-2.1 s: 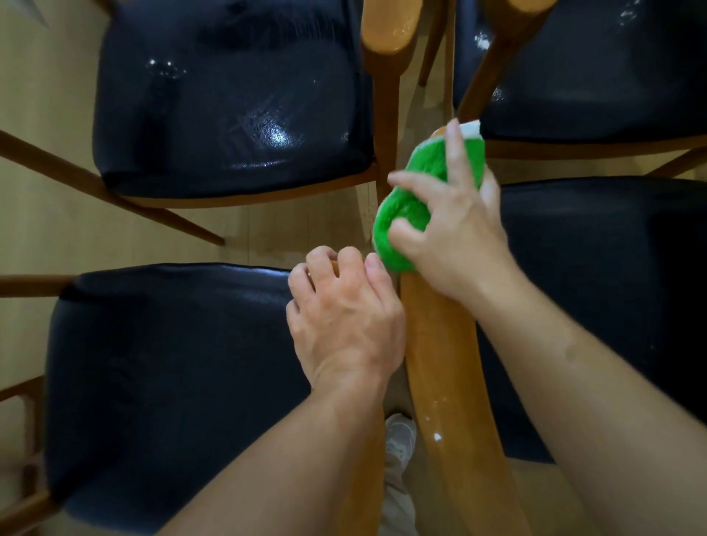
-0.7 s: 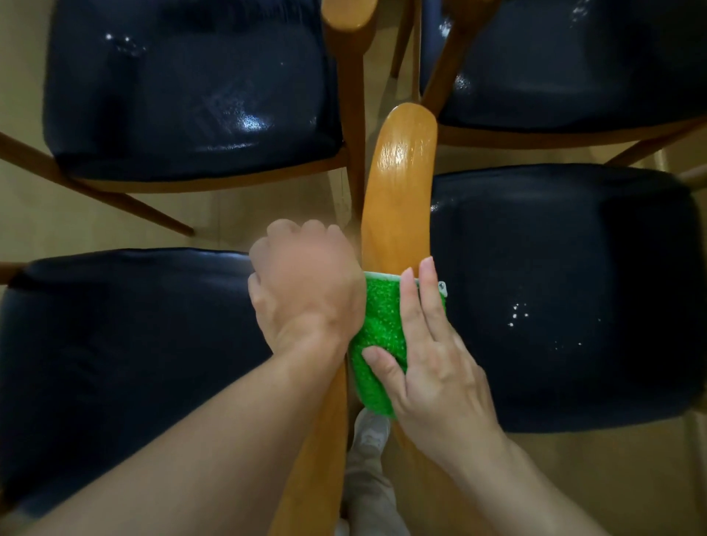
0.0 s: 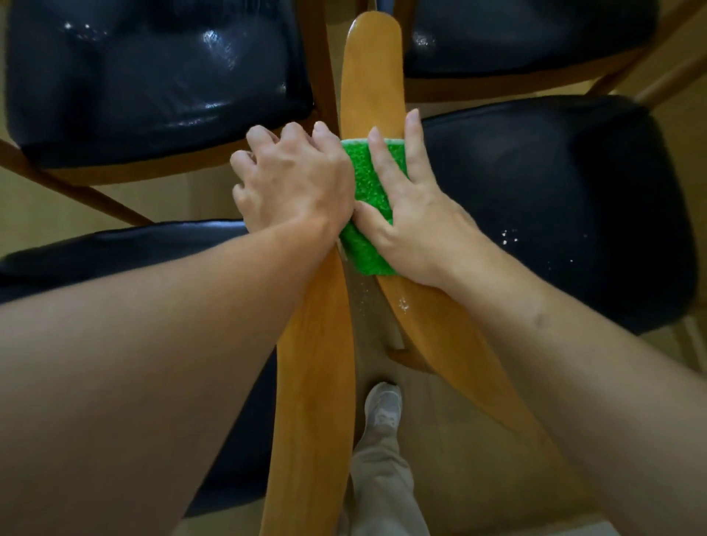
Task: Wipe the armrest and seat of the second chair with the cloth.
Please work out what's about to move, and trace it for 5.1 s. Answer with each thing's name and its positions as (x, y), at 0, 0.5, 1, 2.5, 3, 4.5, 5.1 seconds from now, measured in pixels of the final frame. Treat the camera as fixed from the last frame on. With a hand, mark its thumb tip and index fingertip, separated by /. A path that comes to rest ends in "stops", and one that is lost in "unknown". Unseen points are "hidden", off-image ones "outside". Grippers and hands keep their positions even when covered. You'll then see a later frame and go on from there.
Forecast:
green cleaning cloth with white trim: (373, 201) (421, 293) (419, 256) (398, 196) (510, 406) (488, 389) (427, 316)
left hand: (311, 119)/(301, 143) (389, 236)/(378, 195) (396, 234)/(377, 188) (382, 243)/(374, 180) (387, 240)/(375, 181) (388, 238)/(372, 182) (383, 234)/(370, 183)
right hand: (349, 200)/(374, 126) (401, 289)/(425, 213) (393, 267)/(434, 198) (396, 177)/(389, 203) (484, 393)/(498, 389) (455, 403)/(506, 388) (416, 322)/(460, 276)

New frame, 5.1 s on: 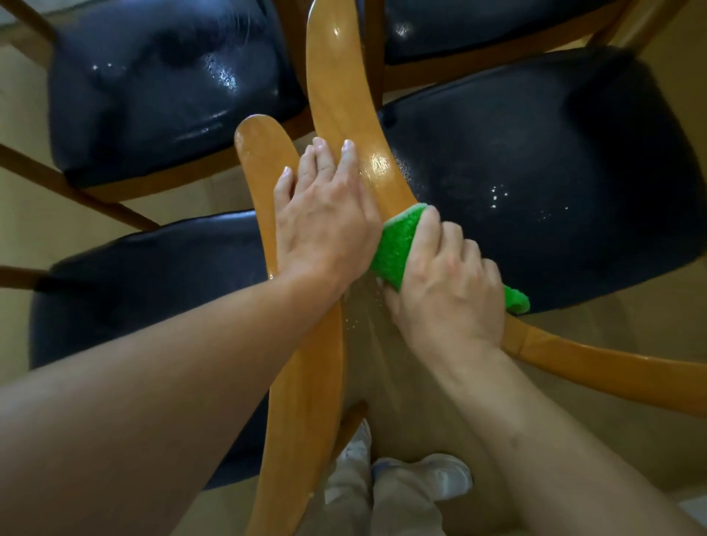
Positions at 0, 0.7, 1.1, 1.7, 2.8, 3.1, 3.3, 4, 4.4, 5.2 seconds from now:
green cleaning cloth with white trim: (411, 254) (414, 218) (378, 144) (351, 88) (647, 344) (682, 358) (683, 355) outside (669, 346) outside
left hand: (358, 176)/(344, 135) (358, 176)/(342, 136) (363, 182)/(346, 139) (366, 189)/(346, 156) (531, 240)/(505, 237) (549, 246)/(516, 273) (537, 253)/(514, 280) (529, 261)/(509, 285) stops
right hand: (402, 262)/(437, 210) (406, 188)/(398, 237) (372, 119)/(356, 161) (349, 56)/(337, 58) (531, 316)/(542, 311) (648, 300)/(683, 342) (639, 331)/(643, 342) (705, 339)/(690, 342) (618, 339)/(690, 349) (687, 333)/(690, 359)

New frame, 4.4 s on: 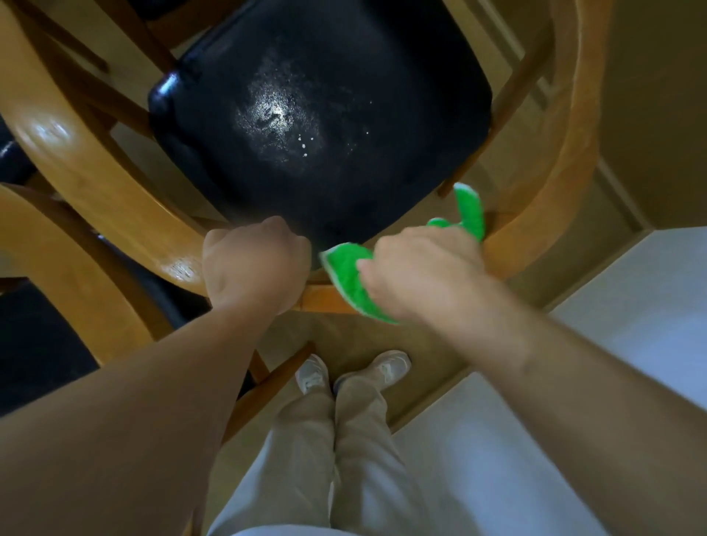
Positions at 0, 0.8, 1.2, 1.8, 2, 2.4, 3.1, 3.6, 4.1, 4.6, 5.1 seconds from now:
green cleaning cloth with white trim: (392, 265) (449, 238) (481, 236) (502, 215) (533, 177) (414, 279) (559, 189) (447, 269) (545, 234) (458, 294) (557, 231)
left hand: (293, 226)/(290, 249) (295, 227)/(292, 247) (295, 228)/(292, 251) (295, 226)/(292, 250) (295, 229)/(292, 255) (296, 231)/(292, 262) (294, 230)/(293, 260) (296, 230)/(293, 263) (297, 227)/(292, 253) (563, 193)/(520, 221) (565, 164)/(530, 197)
right hand: (368, 269)/(396, 267) (385, 259)/(412, 266) (424, 255)/(441, 228) (480, 209)/(513, 165) (534, 167)/(615, 133) (377, 267)/(455, 280) (579, 154)/(579, 169) (407, 252)/(459, 266) (588, 216)/(537, 209) (471, 281)/(452, 241) (552, 224)/(496, 210)

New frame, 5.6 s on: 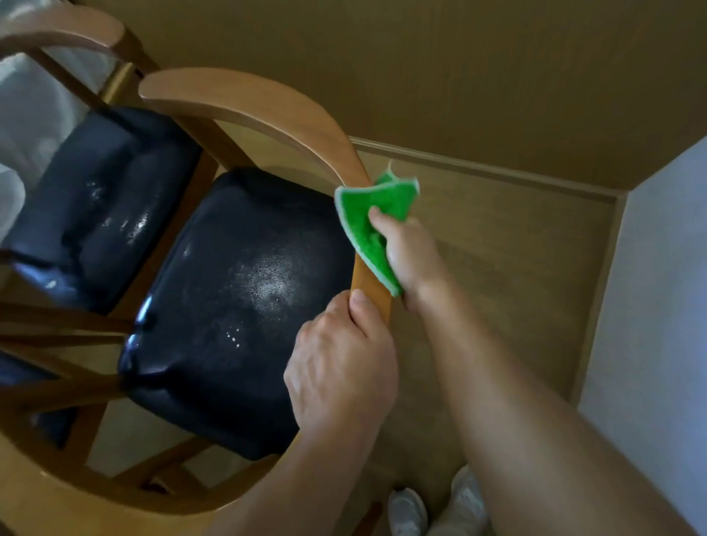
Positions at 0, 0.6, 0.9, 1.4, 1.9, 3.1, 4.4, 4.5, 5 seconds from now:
green cleaning cloth with white trim: (373, 221) (368, 264) (351, 196) (368, 267) (352, 192) (382, 194) (315, 150) (294, 132) (276, 119)
left hand: (351, 289)/(369, 313) (350, 294)/(364, 321) (349, 290)/(367, 317) (351, 293)/(365, 319) (357, 288)/(368, 310) (362, 208)/(369, 226) (329, 151)/(341, 176) (320, 136)/(343, 176) (315, 134)/(341, 172)
right hand: (369, 215)/(361, 234) (350, 249)/(353, 266) (333, 188)/(351, 185) (339, 276)/(355, 284) (344, 204)/(351, 191) (402, 160)/(378, 184) (299, 128)/(314, 154) (276, 111)/(292, 129) (255, 117)/(266, 98)

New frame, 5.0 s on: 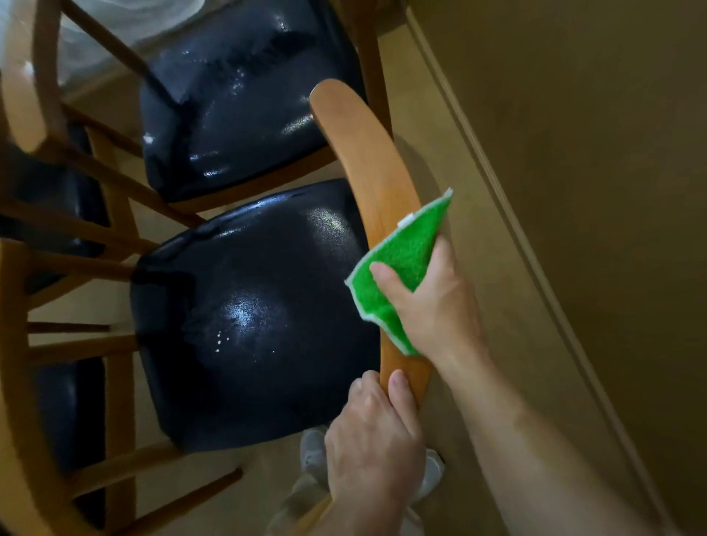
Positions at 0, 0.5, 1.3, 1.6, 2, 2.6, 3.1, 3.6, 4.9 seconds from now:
green cleaning cloth with white trim: (398, 274) (394, 252) (398, 286) (371, 176) (382, 244) (358, 163) (385, 298) (377, 198) (351, 131)
left hand: (397, 376)/(393, 403) (398, 372)/(395, 394) (388, 370)/(388, 374) (406, 365)/(408, 401) (408, 366)/(404, 390) (411, 356)/(409, 399) (403, 370)/(404, 376) (414, 361)/(414, 401) (355, 196)/(383, 215)
right hand: (375, 265)/(417, 229) (357, 243)/(415, 229) (371, 322)/(427, 234) (353, 198)/(388, 117) (362, 278)/(390, 180) (350, 183)/(366, 106) (369, 332)/(397, 242) (361, 226)/(387, 140) (328, 109)/(346, 128)

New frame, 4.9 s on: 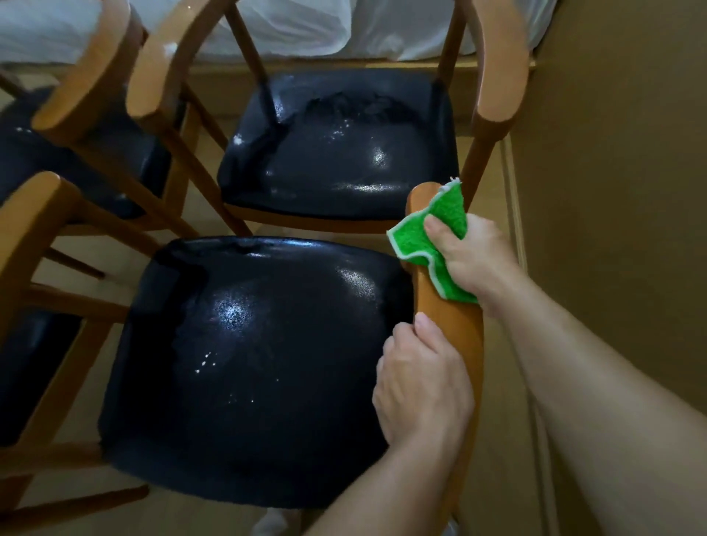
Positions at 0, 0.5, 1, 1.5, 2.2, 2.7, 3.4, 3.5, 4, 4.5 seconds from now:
green cleaning cloth with white trim: (436, 241) (433, 251) (425, 206) (347, 282) (286, 325) (281, 337) (272, 307) (264, 337) (223, 287) (262, 396)
left hand: (419, 313)/(434, 338) (429, 310)/(431, 335) (434, 299)/(430, 327) unknown
right hand: (426, 214)/(432, 233) (408, 237)/(436, 235) (384, 210)/(398, 210) (311, 230)/(331, 272) (291, 319)/(294, 292) (252, 355)/(254, 317) (230, 331)/(238, 291) (223, 371)/(224, 328) (180, 304)/(176, 278) (245, 442)/(220, 414)

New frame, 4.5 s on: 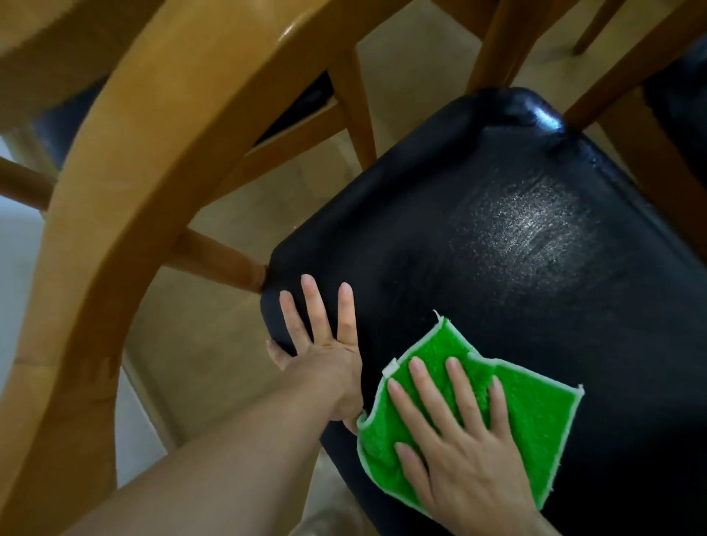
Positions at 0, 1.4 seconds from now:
green cleaning cloth with white trim: (466, 425) (419, 206)
left hand: (345, 423)/(339, 287) (357, 430)/(330, 301)
right hand: (403, 445)/(397, 380) (345, 184)/(358, 152)

